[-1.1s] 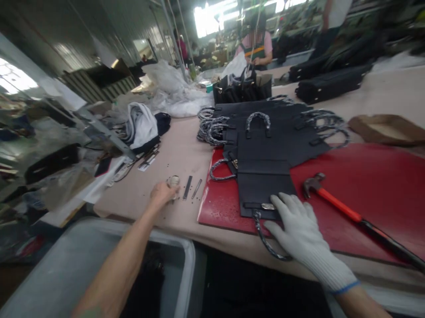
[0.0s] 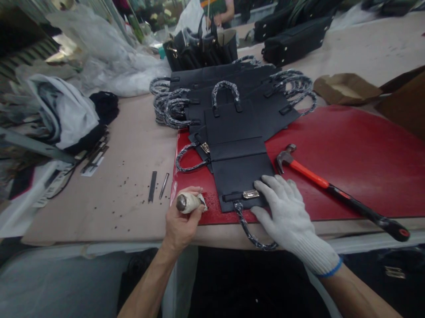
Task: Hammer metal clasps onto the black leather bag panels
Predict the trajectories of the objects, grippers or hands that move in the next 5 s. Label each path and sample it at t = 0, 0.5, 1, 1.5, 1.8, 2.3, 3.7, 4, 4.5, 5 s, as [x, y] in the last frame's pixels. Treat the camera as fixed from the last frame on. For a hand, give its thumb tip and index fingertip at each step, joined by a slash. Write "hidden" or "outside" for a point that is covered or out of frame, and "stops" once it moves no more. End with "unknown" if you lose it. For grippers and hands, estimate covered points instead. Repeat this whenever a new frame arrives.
claw hammer with orange and black handle: [312, 177] [312, 177] [312, 177] [312, 177] [312, 177] [312, 177] [312, 177] [312, 177] [337, 170] [319, 186]
punch tool wrapped in white tape: [191, 202] [204, 199] [217, 196] [220, 198] [220, 207] [211, 197] [227, 184] [233, 187] [231, 196] [229, 201]
left hand: [201, 203]/[197, 194] [215, 202]/[212, 195] [223, 201]/[220, 195] [225, 202]/[222, 196] [223, 208]/[223, 200] [222, 204]/[220, 197] [228, 196]/[229, 188] [229, 196]/[232, 186] [230, 196]/[234, 191] [232, 196]/[234, 193]
right hand: [256, 202]/[256, 183] [256, 202]/[256, 183] [255, 203]/[256, 183] [256, 203]/[257, 183] [257, 202]/[257, 183] [257, 201]/[256, 183] [257, 202]/[256, 184] [296, 189]/[300, 173] [345, 185]/[340, 188] [380, 225]/[367, 227]

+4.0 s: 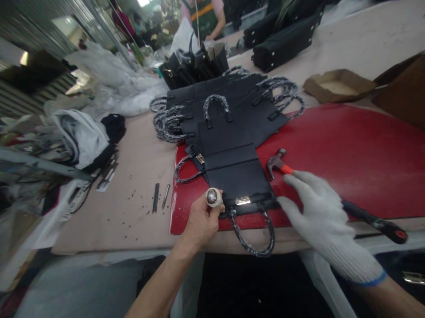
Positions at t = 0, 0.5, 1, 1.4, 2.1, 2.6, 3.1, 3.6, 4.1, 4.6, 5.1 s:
claw hammer with orange and black handle: [294, 175] [323, 174] [276, 198] [293, 194] [309, 185] stops
punch tool wrapped in white tape: [214, 199] [217, 195] [219, 197] [219, 192] [236, 240] [224, 199] [222, 202] [230, 202] [236, 219] [231, 211] [229, 209]
left hand: [221, 205]/[223, 195] [221, 205]/[225, 200] [223, 205]/[225, 201] [223, 206]/[226, 202] [230, 224]/[233, 215] [238, 204]/[232, 193] [238, 206]/[233, 198] [248, 208]/[240, 200] [251, 217]/[248, 211] [248, 212]/[243, 205] [245, 211]/[241, 205]
right hand: [283, 195]/[287, 179] [330, 188]/[327, 191] [300, 233]/[307, 233] [313, 219]/[315, 222] [254, 215]/[258, 191] [246, 222]/[248, 200] [263, 208]/[254, 194] [265, 213]/[256, 193] [267, 210]/[258, 199] [268, 208]/[262, 205] [268, 209]/[262, 202]

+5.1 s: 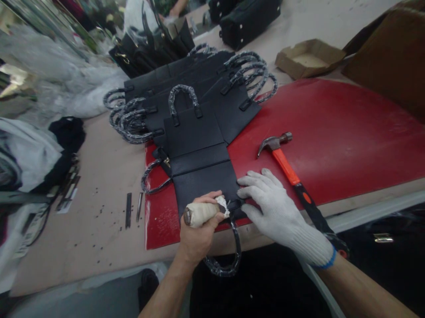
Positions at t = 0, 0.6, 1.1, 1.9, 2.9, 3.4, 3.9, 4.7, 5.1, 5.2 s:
claw hammer with orange and black handle: [287, 169] [287, 169] [287, 169] [287, 169] [291, 169] [405, 182] [386, 264] hidden hidden hidden
punch tool wrapped in white tape: [204, 213] [199, 211] [207, 211] [208, 210] [223, 199] [225, 191] [227, 192] stops
left hand: [221, 211]/[216, 205] [218, 208]/[212, 201] [225, 209]/[220, 203] [226, 208]/[220, 202] [234, 207]/[235, 196] [232, 205]/[234, 197] [233, 206]/[235, 201] [236, 205]/[237, 199] [235, 205]/[235, 202] [235, 206]/[235, 203]
right hand: [248, 203]/[240, 197] [248, 202]/[239, 201] [248, 202]/[240, 202] [249, 202]/[241, 202] [309, 195]/[305, 176] [378, 232]/[346, 212] [398, 293]/[406, 304] unknown

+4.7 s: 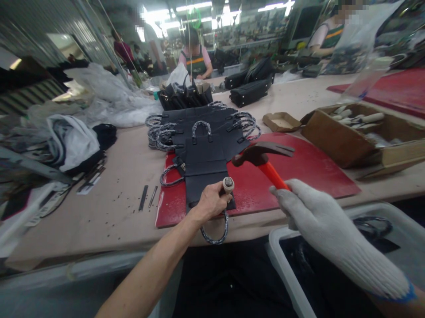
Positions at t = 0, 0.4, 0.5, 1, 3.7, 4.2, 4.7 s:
claw hammer with orange and black handle: [275, 178] [268, 180] [273, 174] [261, 181] stops
punch tool wrapped in white tape: [228, 185] [227, 188] [227, 187] [228, 188] hidden hidden [127, 206]
right hand: [276, 190]/[286, 205] [273, 188]/[280, 201] [274, 186]/[279, 198] [271, 188]/[276, 198] unknown

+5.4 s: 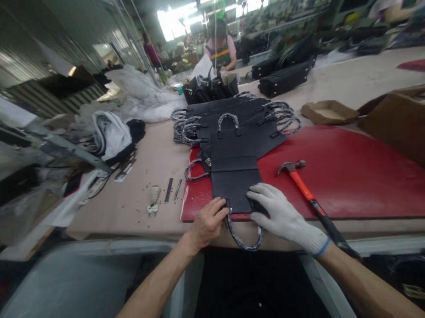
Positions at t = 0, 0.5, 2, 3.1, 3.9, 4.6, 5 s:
flat dark metal chisel: [169, 190] [169, 190] [181, 188] [229, 200] [230, 198] stops
left hand: [223, 214]/[233, 210] [229, 215]/[236, 209] [186, 185]/[182, 185] [239, 199]/[237, 195] stops

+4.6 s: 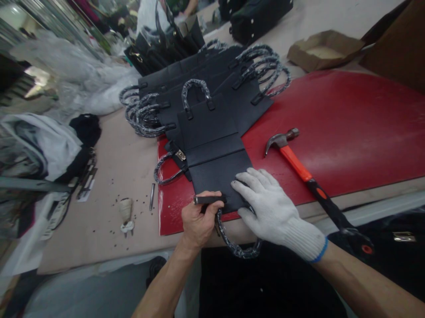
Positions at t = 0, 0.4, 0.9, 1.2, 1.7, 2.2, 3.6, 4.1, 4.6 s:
claw hammer with orange and black handle: [297, 164] [297, 164] [297, 164] [297, 164] [297, 164] [306, 166] hidden hidden [305, 157]
flat dark metal chisel: [208, 200] [209, 199] [209, 197] [210, 195] [213, 193] [217, 190] hidden hidden [215, 201]

